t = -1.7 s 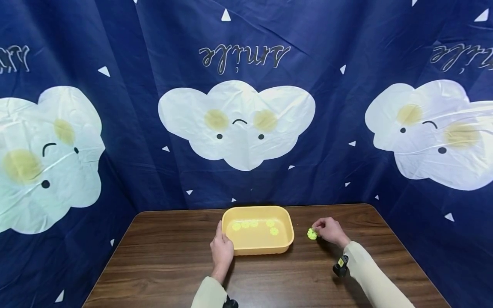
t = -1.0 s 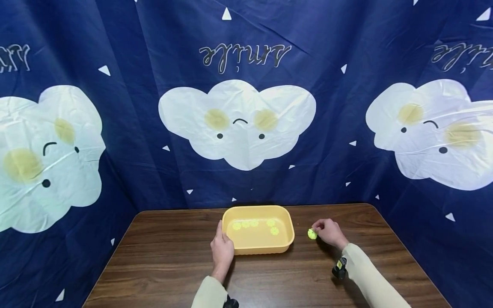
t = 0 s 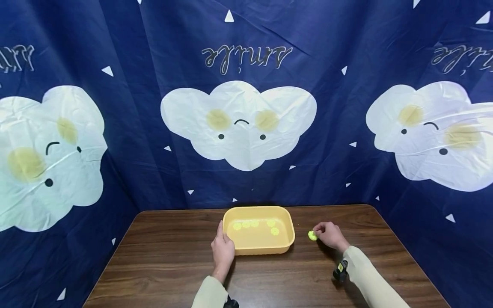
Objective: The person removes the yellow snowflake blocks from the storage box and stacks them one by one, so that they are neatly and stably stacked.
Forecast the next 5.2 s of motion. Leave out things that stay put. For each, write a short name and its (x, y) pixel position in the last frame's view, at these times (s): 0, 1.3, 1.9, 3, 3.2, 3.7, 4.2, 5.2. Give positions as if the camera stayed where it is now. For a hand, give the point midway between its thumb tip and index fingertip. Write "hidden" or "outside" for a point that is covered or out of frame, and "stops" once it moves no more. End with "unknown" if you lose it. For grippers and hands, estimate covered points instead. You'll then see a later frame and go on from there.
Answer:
yellow snowflake block: (255, 223) (255, 223) (255, 223) (258, 228) (259, 226) (274, 214) (300, 214) (313, 230)
right hand: (310, 235) (269, 213) (251, 226) (253, 231) (254, 228) (269, 213) (295, 211) (310, 229)

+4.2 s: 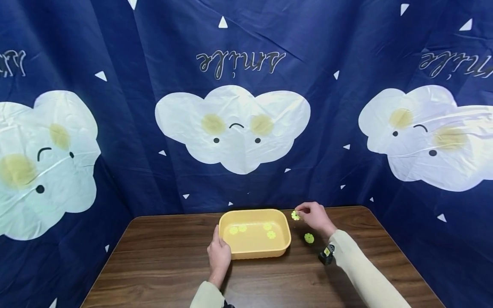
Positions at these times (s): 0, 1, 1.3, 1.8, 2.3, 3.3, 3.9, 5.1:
yellow snowflake block: (296, 216) (309, 232) (308, 236) stops
yellow snowflake block: (243, 228) (243, 228) (243, 228) (243, 228) (243, 228) (243, 228) (243, 228) (253, 231)
right hand: (290, 214) (306, 231) (305, 235) (306, 235) (305, 235) (295, 221) (245, 221) (247, 234)

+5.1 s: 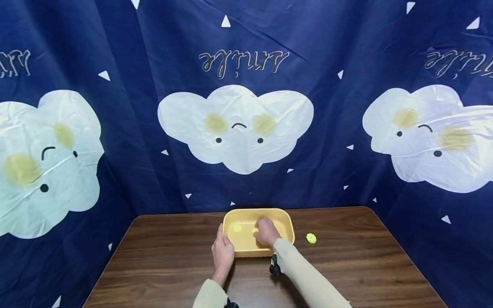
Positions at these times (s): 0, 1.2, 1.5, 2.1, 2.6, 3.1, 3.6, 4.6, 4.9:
yellow snowflake block: (255, 231) (287, 211) (308, 219) (312, 235) stops
right hand: (249, 234) (281, 210) (302, 217) (307, 233) (307, 234) (304, 241) (303, 240) (286, 213) (255, 215)

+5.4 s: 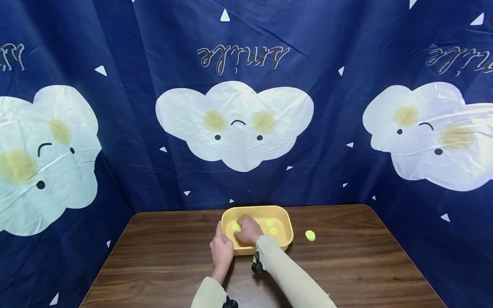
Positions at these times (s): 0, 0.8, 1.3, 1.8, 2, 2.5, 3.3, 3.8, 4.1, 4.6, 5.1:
yellow snowflake block: (236, 227) (239, 231) (251, 225) (290, 213) (300, 217) (310, 231) stops
right hand: (230, 229) (235, 234) (245, 222) (284, 210) (295, 215) (306, 229) (301, 236) (303, 237) (303, 237) (294, 221) (259, 214)

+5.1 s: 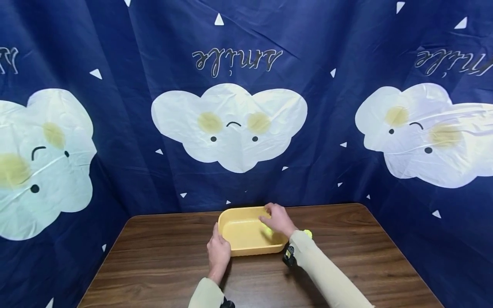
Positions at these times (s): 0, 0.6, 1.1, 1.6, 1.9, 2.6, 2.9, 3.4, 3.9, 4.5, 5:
yellow snowflake block: (266, 223) (266, 223) (261, 227) (260, 227) (258, 228) (305, 209) (308, 222) (307, 231) stops
right hand: (256, 215) (256, 227) (254, 230) (253, 229) (253, 223) (300, 207) (305, 219) (304, 231) stops

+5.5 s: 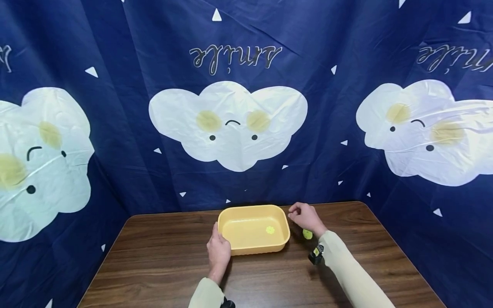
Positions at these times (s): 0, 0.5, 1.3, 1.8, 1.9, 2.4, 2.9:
yellow snowflake block: (270, 229) (270, 229) (267, 232) (264, 234) (264, 234) (272, 217) (293, 208)
right hand: (284, 215) (260, 223) (264, 233) (263, 234) (263, 232) (266, 216) (287, 207)

